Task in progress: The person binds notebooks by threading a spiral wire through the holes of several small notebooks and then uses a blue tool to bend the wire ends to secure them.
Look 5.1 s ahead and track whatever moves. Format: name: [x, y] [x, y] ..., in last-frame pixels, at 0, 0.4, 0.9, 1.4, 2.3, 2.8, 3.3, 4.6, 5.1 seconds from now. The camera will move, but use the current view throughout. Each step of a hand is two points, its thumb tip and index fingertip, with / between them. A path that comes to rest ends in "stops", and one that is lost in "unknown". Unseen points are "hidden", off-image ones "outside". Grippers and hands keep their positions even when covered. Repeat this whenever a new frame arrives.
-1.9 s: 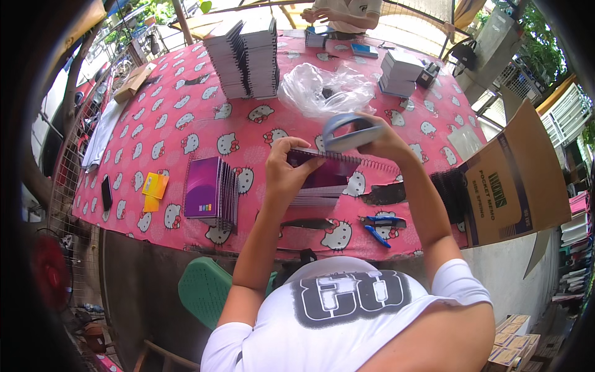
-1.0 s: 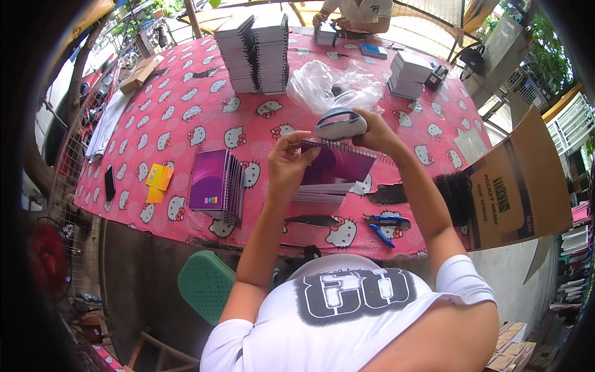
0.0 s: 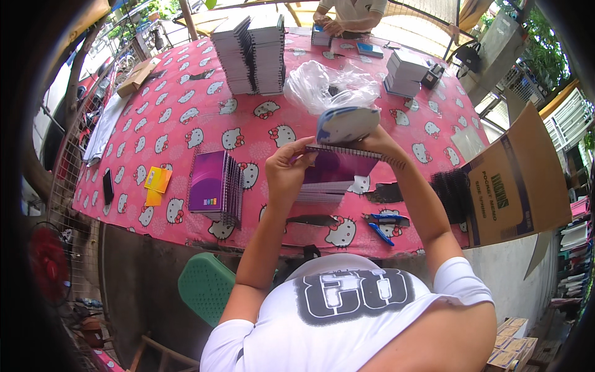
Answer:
blue slide sandal: [348, 125] [399, 157] [399, 162] stops
small purple notebook: [340, 166] [343, 164] [332, 164] [327, 166] [326, 166] [337, 165] [344, 156] [307, 181] [196, 163]
black spiral wire: [357, 153] [352, 149] [334, 146] [321, 150] [318, 151] [337, 150] [347, 146] [313, 176] [227, 150]
left hand: [314, 156]/[310, 136] [320, 155]/[317, 141] [321, 157]/[317, 140] [319, 156]/[316, 146] [316, 156]/[312, 138] [324, 153]/[317, 139] [327, 152]/[316, 144] [322, 187]/[307, 178] [157, 217]/[159, 204]
right hand: [346, 148]/[338, 118] [407, 169]/[413, 159] [332, 152]/[330, 139] [327, 151]/[330, 143] [325, 176]/[329, 160] [354, 167]/[358, 148] [375, 229]/[381, 211] [380, 217]/[389, 195] [214, 132]/[207, 109]

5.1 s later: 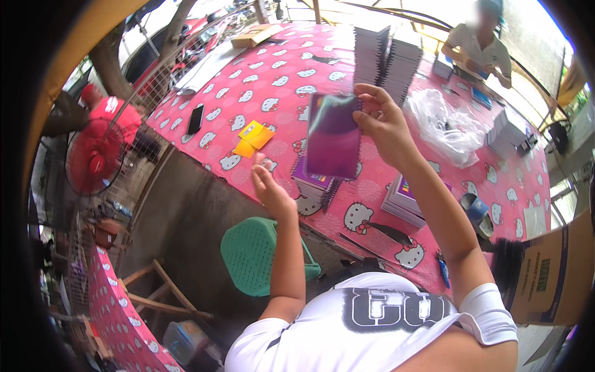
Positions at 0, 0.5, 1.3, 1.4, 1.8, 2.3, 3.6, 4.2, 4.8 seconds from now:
small purple notebook: [334, 136] [325, 149] [319, 156] stops
small purple notebook: [414, 193] [414, 193] [414, 193] [414, 193] [424, 188] [421, 187] [418, 187] [417, 178] [417, 180]
black spiral wire: [360, 138] [339, 160] hidden hidden hidden hidden hidden hidden hidden
left hand: [258, 165]/[260, 155] [278, 164]/[292, 162] [357, 140]/[353, 129] [382, 143]/[378, 132] [378, 153]/[375, 144] [388, 155]/[387, 148] [413, 175]/[419, 150] [437, 187]/[439, 182] [442, 192]/[441, 182]
right hand: [355, 117]/[354, 94] [344, 143]/[333, 125] [410, 192]/[405, 177] [399, 199]/[392, 187] [404, 200]/[394, 191] [404, 199]/[394, 188] [437, 195]/[449, 181] [491, 236]/[499, 236] [478, 218]/[481, 208]

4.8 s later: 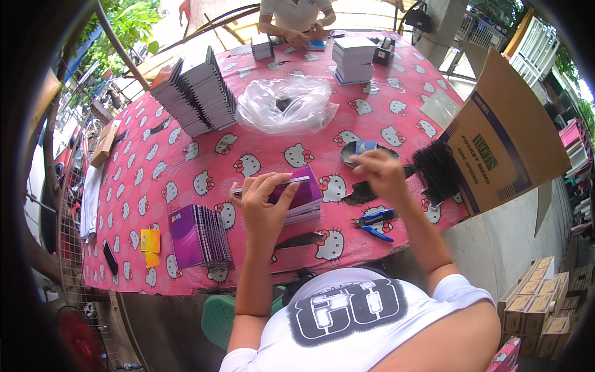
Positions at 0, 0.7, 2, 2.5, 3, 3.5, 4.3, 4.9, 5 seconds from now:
blue slide sandal: [366, 151] [366, 151] [369, 153] [342, 128] [325, 134] [355, 136] [368, 170] stops
blue-handled pliers: [373, 224] [373, 224] [373, 224] [373, 224] [373, 224] [373, 224] [353, 224] [331, 230] [328, 230]
small purple notebook: [271, 189] [274, 190] [279, 185] [290, 192] [289, 193] [288, 187] [291, 194] stops
black spiral wire: [358, 169] [326, 172] [325, 173] [325, 179] [299, 174] [282, 168] [306, 193] stops
left hand: [297, 185]/[289, 177] [298, 182]/[289, 173] [298, 184]/[288, 172] [299, 186]/[285, 178] [271, 182]/[257, 169] [263, 187]/[254, 176] [307, 220]/[295, 217] [311, 219]/[298, 218] [311, 219]/[300, 218]
right hand: [364, 166]/[359, 157] [318, 180]/[316, 165] [386, 170]/[385, 151] [341, 148]/[328, 134] [321, 150]/[306, 133] [376, 148]/[371, 132] [353, 232]/[351, 213] [332, 241]/[328, 217] [331, 240]/[327, 218]

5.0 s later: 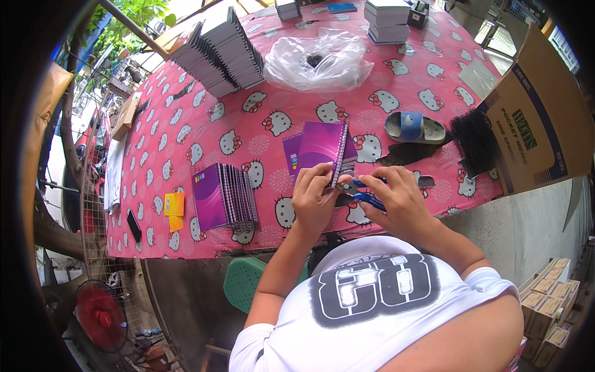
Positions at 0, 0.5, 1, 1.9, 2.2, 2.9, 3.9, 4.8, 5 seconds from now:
blue-handled pliers: [364, 193] [403, 180] [404, 189] stops
small purple notebook: [323, 151] [214, 187] [206, 198] stops
small purple notebook: [295, 153] [295, 153] [304, 150] [304, 150] [302, 153] [306, 158] [308, 144] [311, 149] [309, 150]
black spiral wire: [339, 154] [191, 184] hidden hidden hidden hidden hidden hidden hidden
black spiral wire: hidden hidden hidden hidden hidden hidden [398, 122] [376, 130] [374, 128]
left hand: [345, 179]/[333, 178] [193, 208]/[200, 215] [192, 216]/[187, 210] [261, 179]/[258, 167] [261, 174]/[259, 162] [299, 155]/[281, 132] [334, 138]/[330, 133] [339, 138]/[330, 134] [340, 137]/[329, 131]
right hand: [366, 204]/[363, 179] [401, 187]/[402, 171] [341, 139]/[349, 132] [310, 169]/[297, 167] [309, 161]/[294, 163] [337, 146]/[338, 124] [410, 124]/[404, 112] [366, 130]/[362, 123] [362, 133]/[358, 125]

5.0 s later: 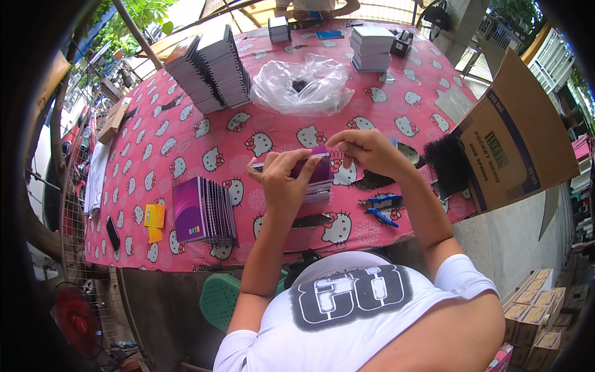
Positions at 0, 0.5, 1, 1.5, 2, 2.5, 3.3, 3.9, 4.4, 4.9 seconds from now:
blue slide sandal: [404, 153] [404, 153] [404, 153] [387, 151] [373, 109] [328, 124] [348, 147] stops
small purple notebook: [292, 165] [294, 164] [294, 166] [294, 161] [300, 167] [307, 167] [311, 159] [299, 167] [294, 165] [298, 169]
black spiral wire: [350, 152] [334, 151] [325, 158] [348, 159] [346, 156] [328, 154] [321, 142] [293, 156] [284, 154] [283, 153]
left hand: [318, 159]/[308, 153] [313, 162]/[309, 154] [314, 162]/[307, 155] [313, 164]/[307, 152] [315, 162]/[304, 151] [295, 156]/[280, 140] [297, 154]/[292, 151] [294, 163]/[287, 149] [288, 160]/[275, 146] [288, 159]/[279, 149]
right hand: [339, 156]/[335, 148] [323, 159]/[330, 147] [318, 157]/[328, 153] [397, 163]/[403, 147] [362, 134]/[355, 114] [344, 129]/[333, 111] [335, 113]/[350, 78] [315, 180]/[312, 157] [297, 167]/[300, 151] [296, 154]/[296, 143]

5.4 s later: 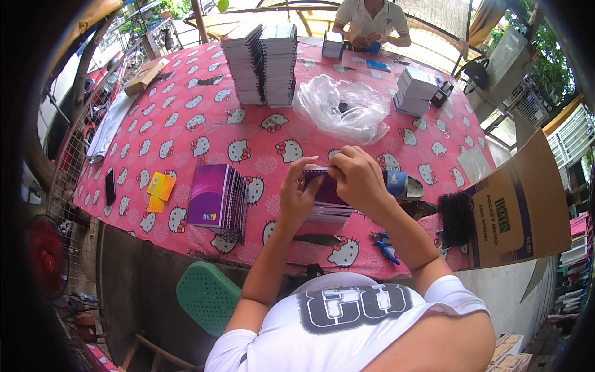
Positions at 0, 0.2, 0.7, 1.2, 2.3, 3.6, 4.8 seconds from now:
blue-handled pliers: [384, 245] [384, 245] [384, 245] [384, 245] [347, 235] [380, 247] [380, 247]
small purple notebook: [327, 186] [332, 185] [326, 185] [330, 186] [337, 189] [210, 194] [210, 194]
small purple notebook: [350, 193] [350, 193] [350, 193] [350, 193] [350, 193] [338, 185] [336, 180]
black spiral wire: [319, 168] [332, 170] [322, 169] [330, 169] [347, 189] hidden hidden
left hand: [321, 178]/[315, 159] [318, 180]/[314, 164] [311, 178]/[307, 162] [313, 178]/[308, 165] [324, 206]/[323, 199] [278, 186]/[280, 173] [354, 184]/[352, 177]
right hand: [331, 169]/[333, 165] [347, 162]/[349, 159] [328, 193]/[331, 174] [338, 185]/[338, 155] [355, 230]/[344, 228] [354, 186]/[361, 177] [432, 213]/[440, 213]

